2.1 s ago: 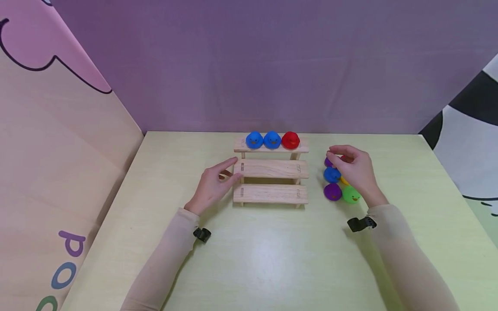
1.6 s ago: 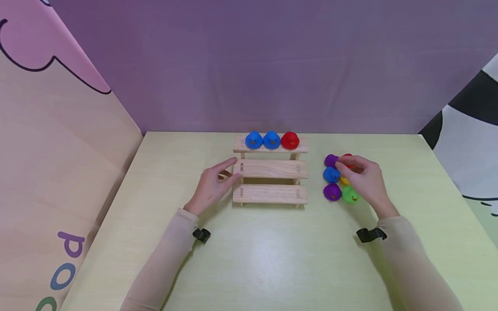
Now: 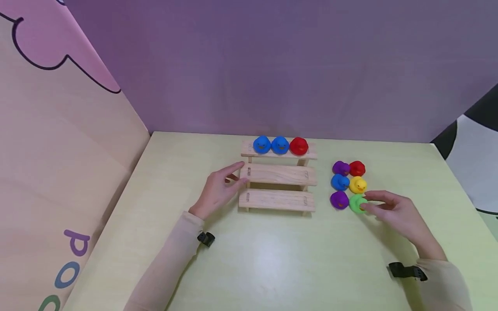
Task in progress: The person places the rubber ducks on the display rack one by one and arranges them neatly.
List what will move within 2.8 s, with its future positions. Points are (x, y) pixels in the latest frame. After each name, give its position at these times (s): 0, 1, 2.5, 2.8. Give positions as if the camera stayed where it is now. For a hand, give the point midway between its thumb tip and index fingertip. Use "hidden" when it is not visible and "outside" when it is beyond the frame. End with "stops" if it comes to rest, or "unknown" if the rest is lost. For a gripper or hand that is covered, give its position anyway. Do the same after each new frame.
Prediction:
green rubber duck: (358, 204) (366, 194) (328, 177) (319, 176)
right hand: (368, 198) (379, 191) (340, 175) (332, 174)

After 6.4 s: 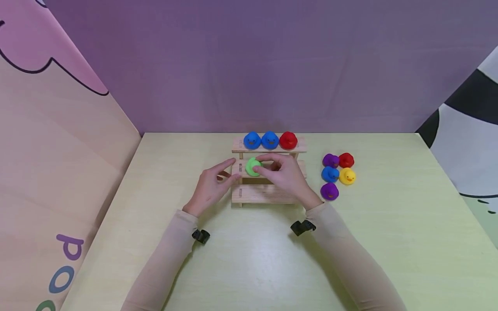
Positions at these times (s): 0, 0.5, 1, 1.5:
right hand: (264, 164) (265, 164) (274, 165) (290, 165)

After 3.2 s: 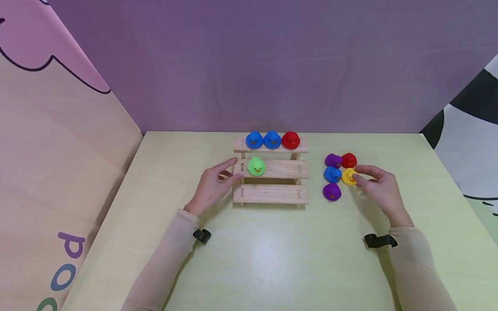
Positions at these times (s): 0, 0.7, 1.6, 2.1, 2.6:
yellow rubber duck: (349, 176) (349, 177) (350, 170) (343, 168) (331, 168)
right hand: (359, 170) (357, 171) (361, 165) (356, 164) (342, 164)

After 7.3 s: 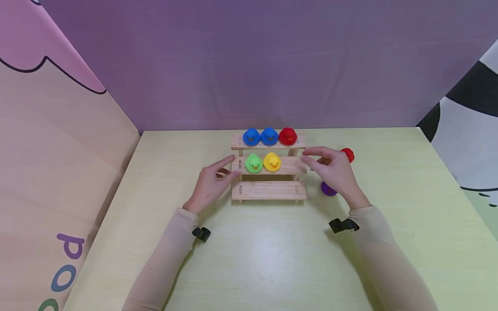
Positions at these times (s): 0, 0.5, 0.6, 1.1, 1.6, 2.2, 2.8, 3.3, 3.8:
right hand: (310, 155) (326, 153) (330, 153) (350, 146) (356, 147) (354, 150) (355, 151) (356, 148) (357, 146)

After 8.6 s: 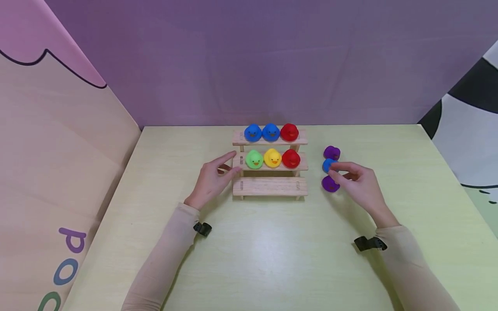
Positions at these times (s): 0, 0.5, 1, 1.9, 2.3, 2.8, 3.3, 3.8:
purple rubber duck: (331, 184) (330, 184) (330, 183) (326, 182) (320, 183) (311, 183) (298, 182) (284, 184)
right hand: (335, 169) (337, 178) (338, 179) (334, 177) (327, 179) (319, 180) (306, 179) (292, 180)

